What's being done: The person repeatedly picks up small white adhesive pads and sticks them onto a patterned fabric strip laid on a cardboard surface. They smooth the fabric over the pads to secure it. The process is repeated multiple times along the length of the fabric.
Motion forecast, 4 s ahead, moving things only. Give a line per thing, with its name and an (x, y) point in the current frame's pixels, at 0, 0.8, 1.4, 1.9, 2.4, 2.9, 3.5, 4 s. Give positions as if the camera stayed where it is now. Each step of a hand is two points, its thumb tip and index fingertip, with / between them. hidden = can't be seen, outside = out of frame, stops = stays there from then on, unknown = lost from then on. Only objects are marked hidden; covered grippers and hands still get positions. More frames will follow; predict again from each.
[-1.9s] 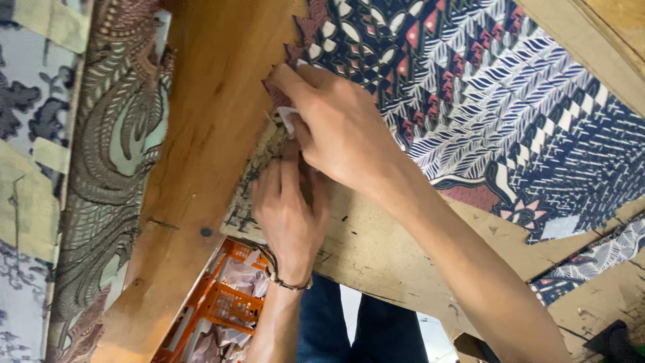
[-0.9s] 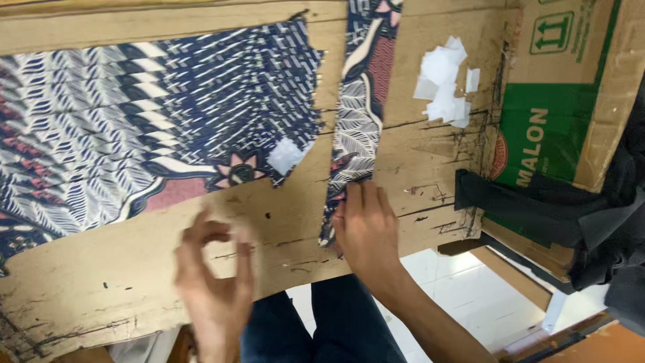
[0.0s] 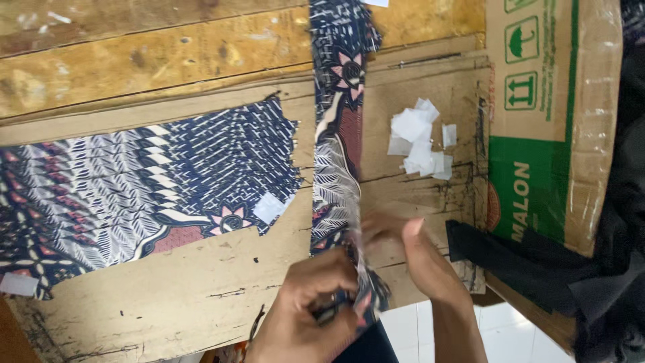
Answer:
navy batik fabric strip: (339, 141) (153, 284) (118, 250) (125, 231) stops
bunch of white adhesive pads: (412, 125) (412, 125) (412, 125) (412, 125) (420, 111) (418, 107) (415, 147) (344, 235)
left hand: (358, 309)/(359, 301) (5, 340)/outside (7, 284)/outside (137, 265)/(82, 266) (322, 213)/(299, 188) (409, 156)/(393, 126) (438, 159)/(426, 129) (344, 222)/(335, 228)
right hand: (405, 224)/(354, 220) (301, 240)/(306, 232) (254, 212)/(260, 196) (398, 155)/(411, 133) (406, 117)/(419, 98) (423, 105)/(435, 88) (428, 152)/(451, 120) (357, 230)/(364, 185)

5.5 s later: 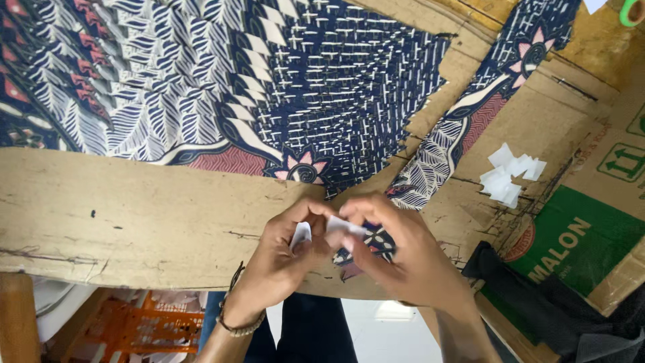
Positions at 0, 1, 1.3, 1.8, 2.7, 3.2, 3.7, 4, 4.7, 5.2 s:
navy batik fabric strip: (466, 121) (466, 121) (466, 121) (466, 121) (466, 121) (466, 121) (466, 121) (466, 121) (466, 121) (481, 125)
bunch of white adhesive pads: (301, 235) (309, 213) (237, 229) (148, 254) (0, 279) outside outside outside outside (340, 256)
small white adhesive pad: (344, 227) (353, 179) (369, 166) stops
left hand: (335, 235)/(337, 220) (335, 201)/(325, 185) (229, 211)/(236, 174) (171, 244)/(159, 207) outside/(5, 230) outside outside outside (8, 200)/(17, 198) (376, 249)/(363, 225)
right hand: (351, 245)/(344, 216) (364, 181)/(369, 148) (386, 179)/(400, 160) (156, 253)/(152, 220) outside outside outside outside (382, 245)/(408, 226) (418, 235)/(427, 228)

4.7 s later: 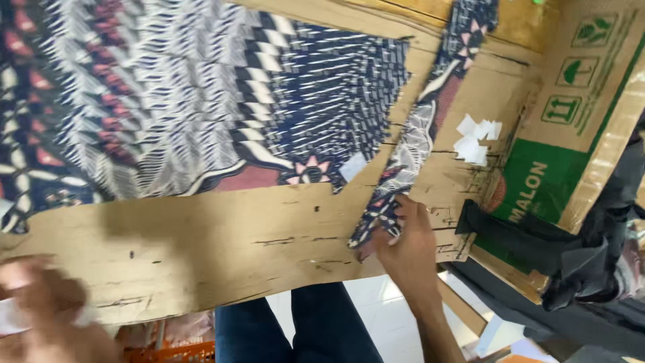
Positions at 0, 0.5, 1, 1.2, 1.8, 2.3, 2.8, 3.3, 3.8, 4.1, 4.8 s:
navy batik fabric strip: (425, 111) (426, 98) (450, 98) (488, 108) (408, 195) (222, 191) (209, 181) (206, 177) (201, 181) stops
bunch of white adhesive pads: (15, 316) (349, 237) (449, 213) (482, 235) (202, 336) outside outside outside outside (231, 251) (328, 221)
left hand: (48, 255)/(52, 254) (377, 223)/(361, 207) (491, 228)/(472, 212) (522, 247)/(503, 243) (245, 300)/(243, 288) outside outside outside outside (242, 247)/(250, 255) (332, 217)/(341, 206)
right hand: (381, 220)/(399, 197) (409, 204)/(415, 195) (481, 209)/(477, 207) (511, 190)/(457, 187) (522, 131)/(505, 122) (382, 176)/(387, 169) (374, 163)/(380, 161) (369, 159)/(376, 158) (369, 168)/(384, 148) (274, 253)/(273, 225) (412, 192)/(410, 186)

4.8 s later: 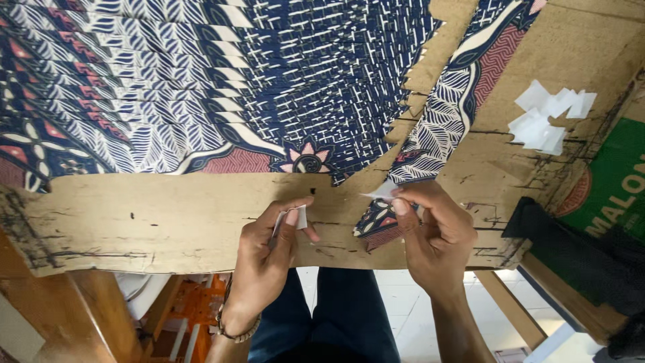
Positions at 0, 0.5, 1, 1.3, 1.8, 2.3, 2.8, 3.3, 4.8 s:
navy batik fabric strip: (176, 156) (176, 156) (176, 156) (176, 156) (176, 156) (176, 156) (176, 156) (176, 156) (146, 154)
bunch of white adhesive pads: (291, 219) (292, 217) (304, 220) (312, 220) (303, 218) (305, 194) (323, 217) (315, 212) outside
small white adhesive pad: (383, 191) (353, 184) (348, 171) (346, 171) (341, 210) (347, 173) (345, 162) (346, 165) (341, 153)
left hand: (295, 215)/(313, 203) (296, 214)/(315, 223) (321, 200)/(320, 188) (327, 198)/(325, 179) (330, 207)/(337, 210) (325, 179)/(322, 174) (333, 193)/(336, 169) (331, 194)/(323, 169) outside
right hand: (395, 204)/(396, 195) (365, 185)/(367, 176) (351, 174)/(363, 159) (350, 176)/(365, 156) (340, 224)/(365, 192) (360, 169)/(366, 145) (356, 157)/(365, 144) (357, 155)/(377, 138) (8, 211)/outside

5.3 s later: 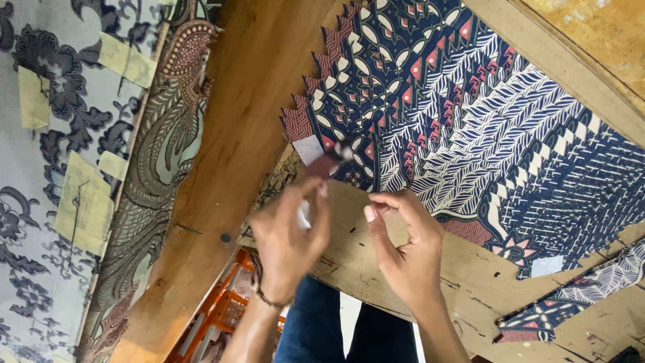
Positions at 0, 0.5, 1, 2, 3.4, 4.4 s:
navy batik fabric strip: (610, 277) (610, 277) (610, 277) (610, 277) (610, 277) (637, 258)
bunch of white adhesive pads: (303, 214) (312, 231) (369, 262) (365, 257) (272, 257) hidden
small white adhesive pad: hidden hidden hidden (358, 227) (300, 146) (300, 146)
left hand: (321, 189)/(317, 179) (314, 208)/(336, 194) (392, 265)/(393, 226) (367, 258)/(358, 241) (274, 239)/(273, 248) (531, 336)/(514, 362)
right hand: (369, 210)/(372, 198) (369, 234)/(374, 215) (391, 269)/(392, 244) (370, 225)/(370, 221) (463, 256)/(489, 243) (563, 347)/(584, 332)

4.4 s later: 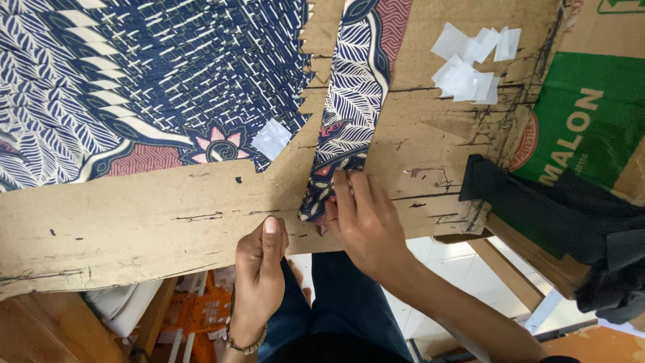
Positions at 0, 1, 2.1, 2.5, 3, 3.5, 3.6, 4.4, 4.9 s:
navy batik fabric strip: (371, 45) (461, 74) (74, 177) (72, 172) stops
bunch of white adhesive pads: hidden hidden outside outside (166, 265) (226, 219) (206, 248) hidden hidden
small white adhesive pad: hidden hidden hidden hidden hidden hidden (245, 214) (241, 206) (239, 199)
left hand: (270, 221)/(283, 252) (447, 348)/(446, 327) outside outside (80, 226)/(190, 211) (217, 226)/(240, 203) (240, 228)/(244, 213) (220, 213)/(232, 206) (235, 204)/(240, 197)
right hand: (333, 204)/(339, 176) (558, 191)/(420, 187) (247, 149)/(255, 152) (232, 146)/(236, 124) (190, 261)/(168, 223) (240, 222)/(230, 213) (254, 215)/(244, 206) (256, 210)/(236, 204) (250, 206)/(243, 172)

